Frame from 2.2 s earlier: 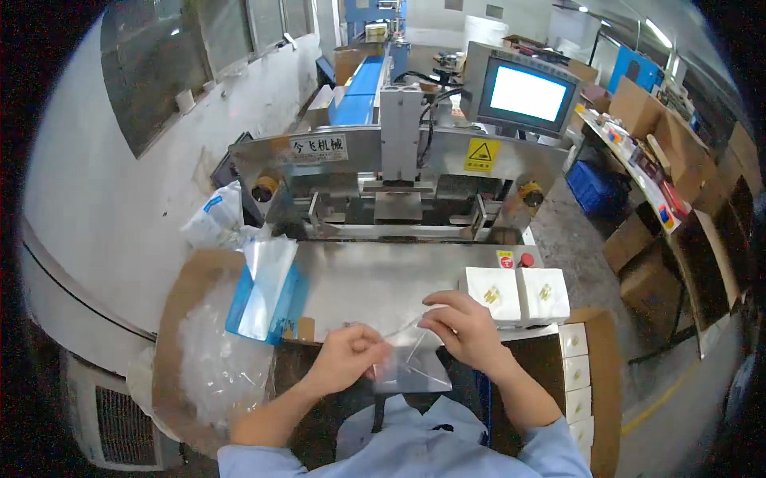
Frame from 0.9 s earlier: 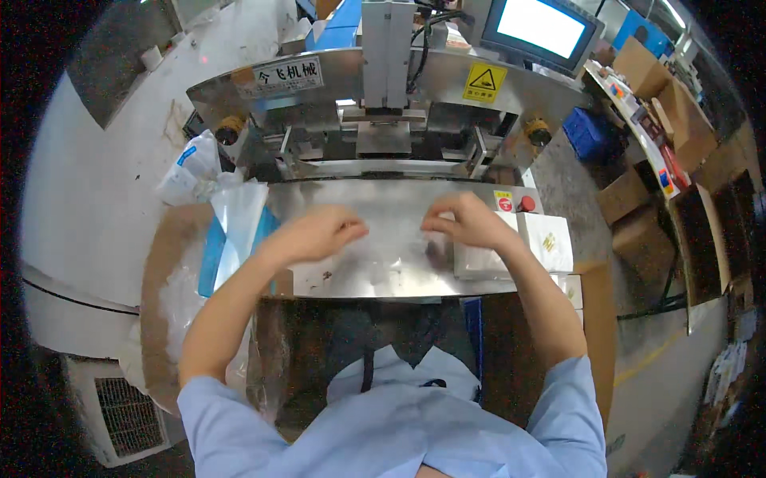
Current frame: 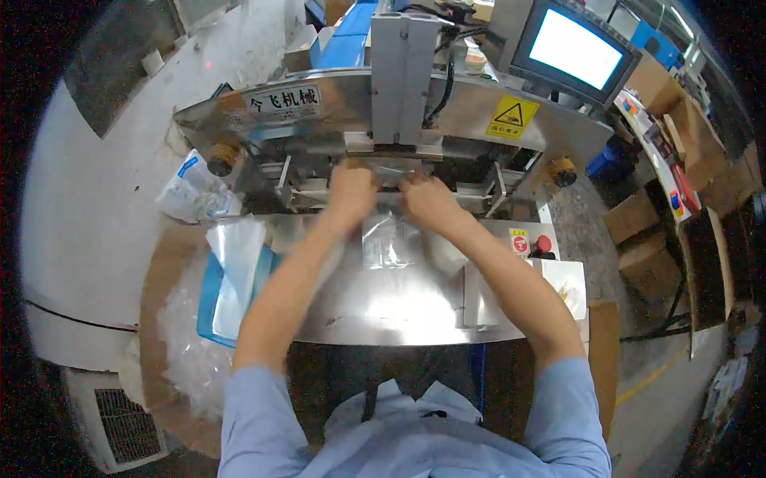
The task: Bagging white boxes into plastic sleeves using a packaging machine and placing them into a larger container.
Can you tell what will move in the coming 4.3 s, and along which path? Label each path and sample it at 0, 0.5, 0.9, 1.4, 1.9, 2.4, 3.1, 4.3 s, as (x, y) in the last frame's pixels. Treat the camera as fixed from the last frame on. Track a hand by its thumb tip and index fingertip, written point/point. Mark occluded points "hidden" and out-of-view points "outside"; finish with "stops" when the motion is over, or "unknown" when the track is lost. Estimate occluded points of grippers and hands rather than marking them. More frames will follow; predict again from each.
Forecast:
clear plastic sleeve: (389, 222) (387, 228) (389, 217) (391, 214) (383, 237) hidden hidden hidden
white box: hidden hidden hidden hidden (382, 227) (379, 222) (568, 271) (564, 282)
left hand: (380, 199)/(375, 184) (409, 297)/(384, 267) (406, 296)/(387, 271) (390, 290)/(355, 261) (386, 290)/(348, 261) (363, 223)/(345, 215) (433, 238)/(415, 213) (214, 253)/(198, 237)
right hand: (407, 200)/(406, 183) (400, 200)/(401, 174) (399, 191)/(402, 168) (401, 177)/(404, 166) (400, 232)/(419, 190) (391, 229)/(406, 216) (587, 287)/(597, 261) (599, 322)/(623, 288)

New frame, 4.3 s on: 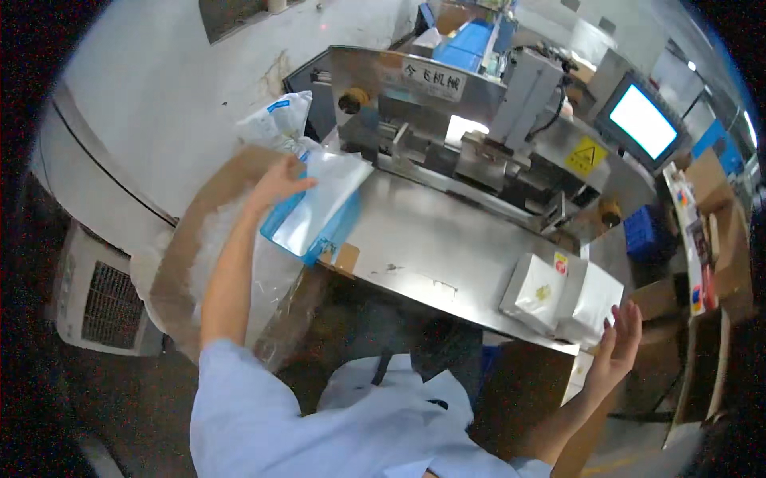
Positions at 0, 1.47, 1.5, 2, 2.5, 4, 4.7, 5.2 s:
clear plastic sleeve: (321, 197) (460, 327) (457, 329) (467, 353) (462, 247) (464, 203) (471, 205) (470, 204)
left hand: (308, 175)/(296, 158) (438, 317)/(444, 309) (430, 322)/(436, 314) (396, 355)/(395, 347) (447, 210)/(437, 212) (468, 258)/(462, 228) (471, 277)/(460, 245) (459, 277)/(451, 249)
right hand: (616, 330)/(639, 309) (474, 329)/(480, 323) (476, 335)/(481, 328) (495, 382)/(495, 378) (503, 243)/(504, 240) (482, 202)/(489, 184) (487, 200)/(493, 182) (448, 379)/(443, 358)

